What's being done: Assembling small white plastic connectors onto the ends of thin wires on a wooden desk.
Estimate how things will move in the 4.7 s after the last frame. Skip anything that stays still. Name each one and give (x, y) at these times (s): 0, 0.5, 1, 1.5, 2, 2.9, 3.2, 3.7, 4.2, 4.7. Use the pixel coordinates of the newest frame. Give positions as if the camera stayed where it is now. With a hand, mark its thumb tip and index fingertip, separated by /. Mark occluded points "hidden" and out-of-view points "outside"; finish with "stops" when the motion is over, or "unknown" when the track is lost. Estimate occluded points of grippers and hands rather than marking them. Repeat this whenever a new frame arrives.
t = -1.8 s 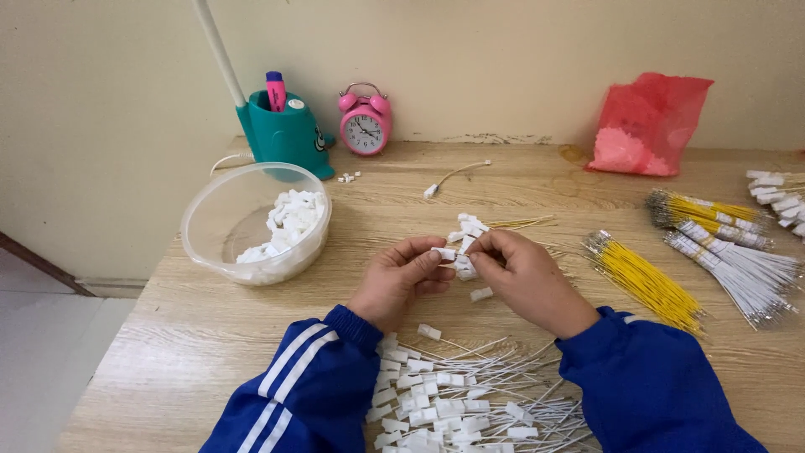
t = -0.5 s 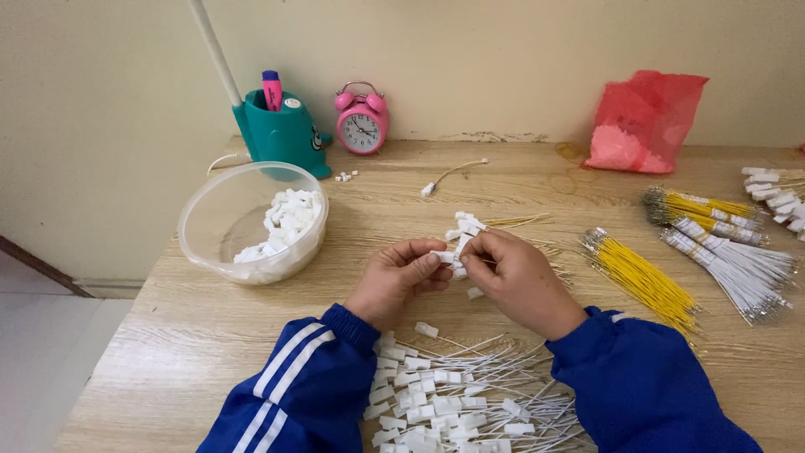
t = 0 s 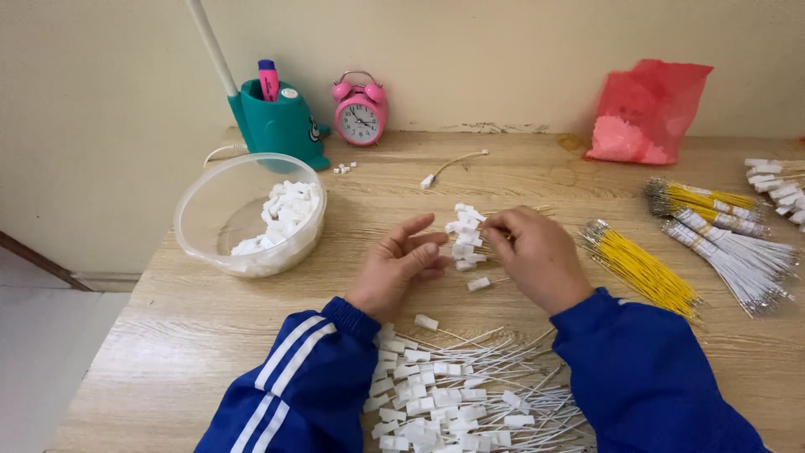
white connector with white wire: (426, 322) (427, 323) (450, 258) (433, 244) (414, 231) (426, 233) (432, 236) (434, 238) (436, 240) (445, 249)
thin yellow wire: hidden hidden hidden hidden hidden hidden (574, 204) (486, 238) (481, 239) (489, 248)
left hand: (437, 246)/(433, 219) (430, 242)/(432, 226) (449, 255)/(454, 248) (422, 237)/(428, 232) (402, 225)/(414, 222) (415, 232)/(424, 222) (422, 238)/(429, 227) (430, 239)/(433, 227) (433, 241)/(436, 228) (443, 252)/(449, 240)
right hand: (488, 231)/(485, 224) (447, 333)/(460, 332) (474, 279)/(479, 272) (501, 323)/(493, 314) (541, 254)/(537, 253) (636, 209)/(643, 212) (569, 204)/(563, 206) (482, 243)/(479, 235) (482, 243)/(477, 239) (474, 247)/(473, 247)

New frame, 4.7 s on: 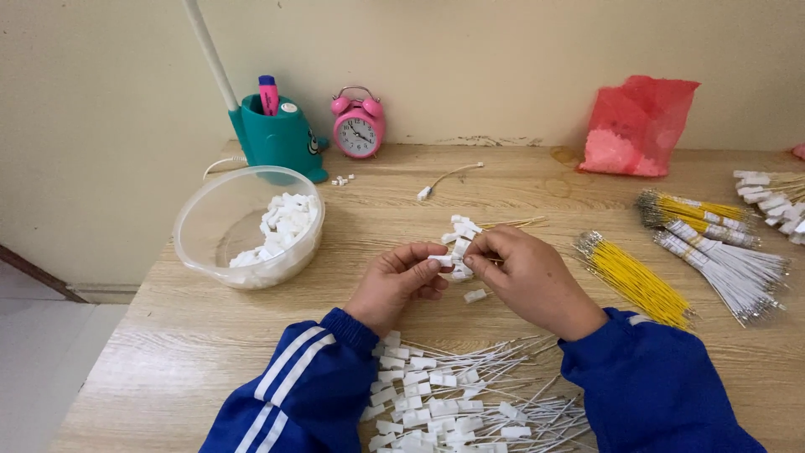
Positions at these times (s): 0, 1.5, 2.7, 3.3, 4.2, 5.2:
white connector with white wire: (441, 260) (444, 266) (445, 267) (467, 247) hidden hidden
left hand: (439, 264)/(445, 251) (442, 269)/(447, 256) (445, 272)/(448, 258) (417, 249)/(419, 233) (395, 230)/(427, 238) (408, 244)/(410, 229)
right hand: (470, 258)/(469, 258) (464, 264)/(466, 266) (461, 266)/(461, 267) (474, 254)/(472, 244) (459, 288)/(459, 289) (532, 249)/(522, 239)

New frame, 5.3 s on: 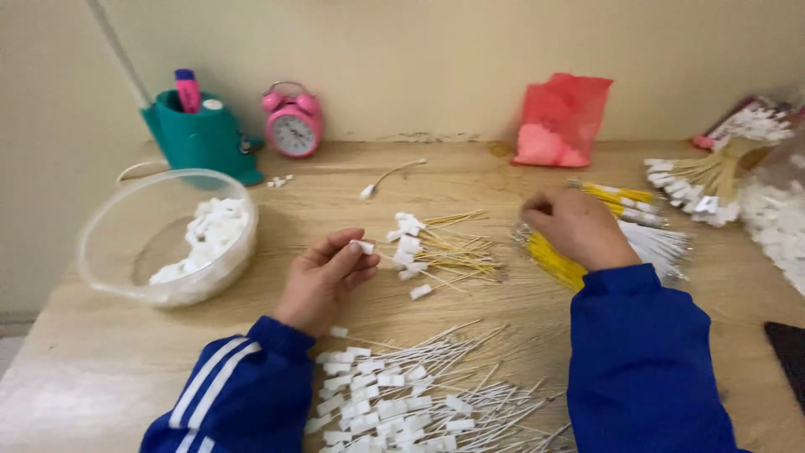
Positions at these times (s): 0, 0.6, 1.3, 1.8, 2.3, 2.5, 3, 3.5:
white connector with white wire: (362, 247) (364, 249) (373, 248) (378, 251) (381, 252) stops
thin yellow wire: hidden (556, 241) (441, 221) (422, 247) (419, 252) (421, 253) (423, 254) (426, 258)
left hand: (357, 249)/(360, 234) (358, 248)/(361, 235) (368, 251)/(365, 241) (374, 251)/(369, 243) (375, 252)/(372, 245) stops
right hand: (523, 215)/(526, 209) (560, 230)/(565, 237) (452, 221)/(436, 208) (413, 251)/(407, 243) (406, 255)/(401, 248) (405, 253)/(402, 248) (407, 257)/(407, 251) (410, 260)/(409, 259)

